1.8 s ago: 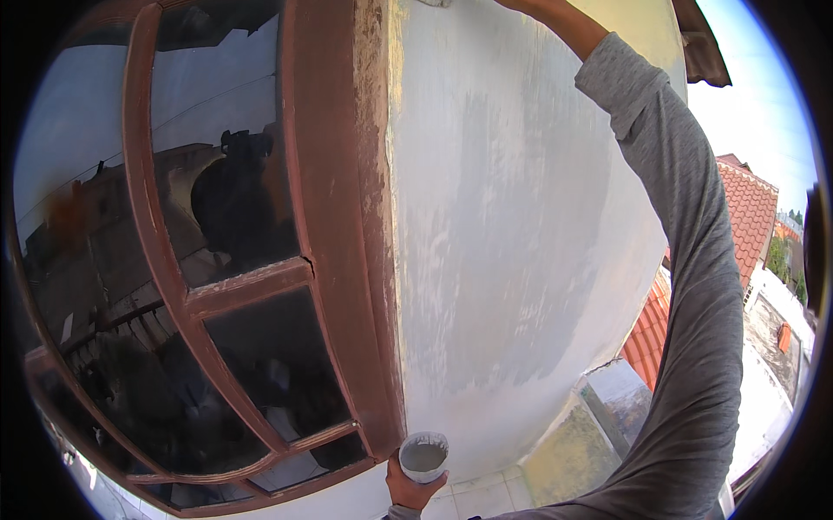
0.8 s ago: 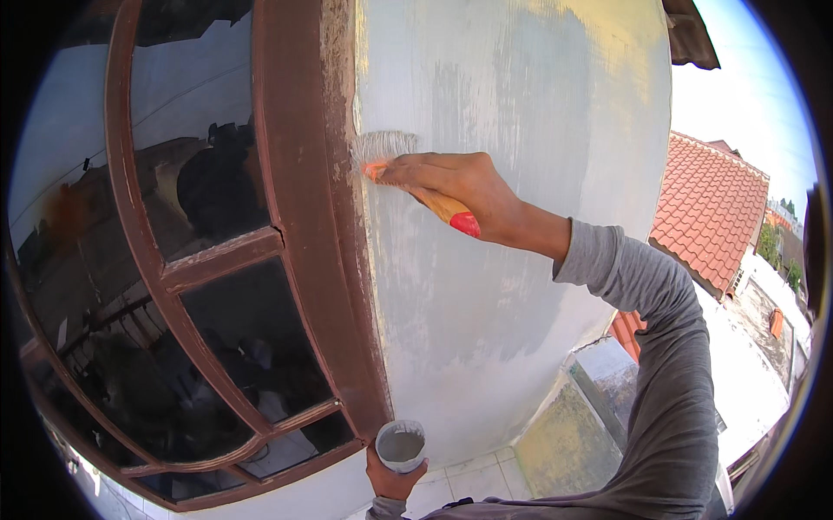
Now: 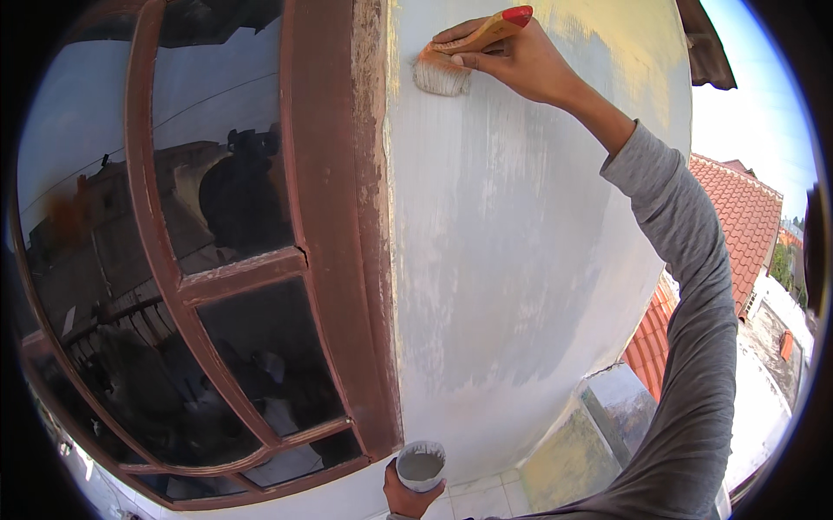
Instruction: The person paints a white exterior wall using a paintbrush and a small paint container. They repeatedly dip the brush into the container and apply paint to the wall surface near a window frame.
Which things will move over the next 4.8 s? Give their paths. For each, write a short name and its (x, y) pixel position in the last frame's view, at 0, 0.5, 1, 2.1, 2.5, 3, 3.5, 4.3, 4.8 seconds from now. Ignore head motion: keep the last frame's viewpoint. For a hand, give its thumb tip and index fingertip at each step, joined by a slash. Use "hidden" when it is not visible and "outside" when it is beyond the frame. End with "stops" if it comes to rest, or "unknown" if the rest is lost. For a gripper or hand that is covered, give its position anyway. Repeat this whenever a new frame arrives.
paintbrush with red-tipped wooden handle: (466, 45) (467, 70) (468, 97) (445, 303) (437, 355) (464, 336) (438, 421) (462, 348) (480, 284)
small plastic paint container: (420, 465) (422, 462) (425, 464) (421, 467) (391, 470) (376, 476) (383, 476) (399, 460) (395, 466)
left hand: (438, 478)/(404, 452) (433, 472)/(403, 449) (450, 480)/(407, 457) (442, 483)/(401, 455) (416, 489)/(379, 456) (401, 497)/(367, 463) (407, 497)/(374, 461) (426, 478)/(385, 447) (415, 489)/(382, 450)
right hand: (459, 58)/(448, 47) outside (470, 108)/(454, 90) unknown

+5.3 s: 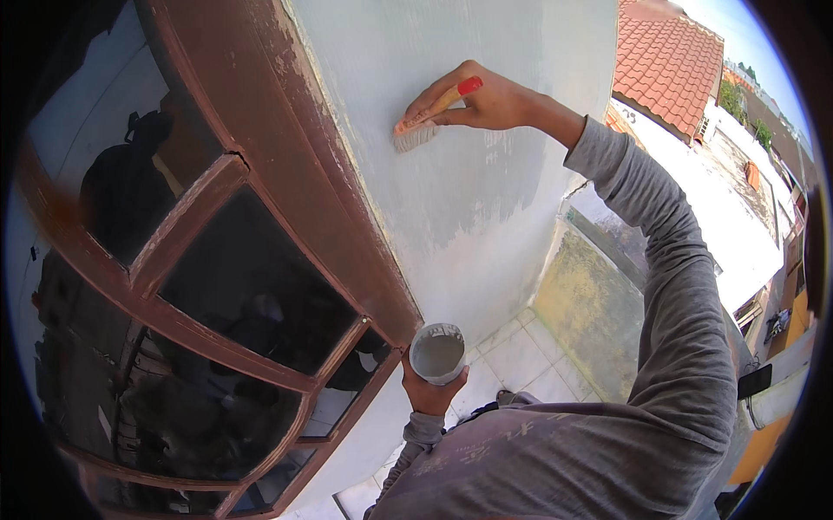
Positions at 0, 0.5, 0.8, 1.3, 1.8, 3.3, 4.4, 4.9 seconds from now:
paintbrush with red-tipped wooden handle: (432, 112) (436, 159) (438, 185) (531, 353) (599, 376) (701, 433) (709, 412) (699, 402)
small plastic paint container: (437, 354) (428, 351) (427, 358) (459, 351) (550, 373) (672, 341) (684, 367) (685, 375)
left hand: (466, 368)/(417, 339) (454, 367)/(408, 342) (453, 375)/(412, 347) (465, 369)/(444, 331) (538, 394)/(529, 348) (649, 369)/(649, 327) (656, 386)/(658, 344) (657, 396)/(658, 354)
right hand: (432, 124)/(414, 121) outside (430, 192)/(419, 178) (522, 355)/(526, 346) (614, 372)/(602, 368) (695, 430)/(711, 421) (707, 411)/(721, 397) (698, 399)/(709, 383)

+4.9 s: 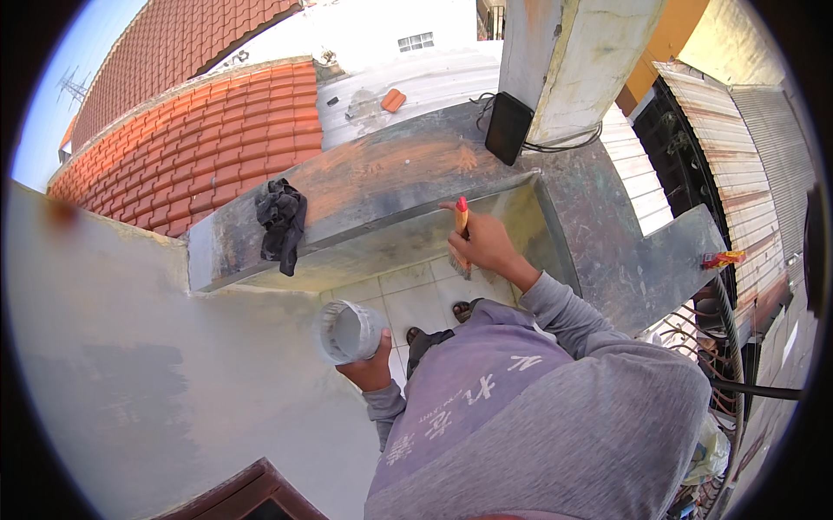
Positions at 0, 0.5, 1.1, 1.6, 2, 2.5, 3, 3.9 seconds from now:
paintbrush with red-tipped wooden handle: (462, 234) (449, 222) (486, 199) (489, 217) (486, 204) (431, 110) (250, 171) (228, 287)
small plastic paint container: (350, 331) (361, 316) (354, 194) (352, 182) stops
left hand: (386, 332)/(332, 317) (403, 317)/(354, 304) (389, 207)/(346, 194) (387, 195)/(342, 179) (386, 216)/(322, 202) (358, 296)/(352, 299) (312, 230)/(275, 221) (329, 241)/(296, 217)
right hand: (455, 235)/(448, 204) (454, 208)/(445, 203) (500, 194)/(490, 194) (507, 217)/(499, 217) (503, 201)/(495, 201) (424, 116)/(426, 105) (232, 182)/(238, 175) (234, 286)/(236, 282)

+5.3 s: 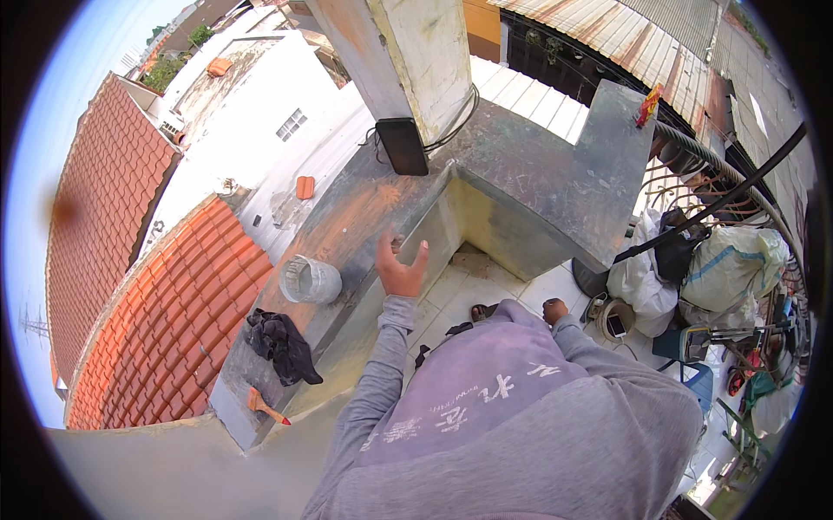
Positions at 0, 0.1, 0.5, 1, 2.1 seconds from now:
black smartphone: (402, 146) (402, 146) (374, 149) (449, 276) (549, 355)
left hand: (423, 245)/(393, 227) (415, 204)/(363, 188) (397, 153)/(352, 151) (451, 277)/(431, 264) (541, 359)/(516, 351)
right hand: (540, 304)/(541, 306) (552, 328)/(556, 329) (530, 332)/(531, 334) (523, 331)/(526, 325) (536, 446)/(539, 446)

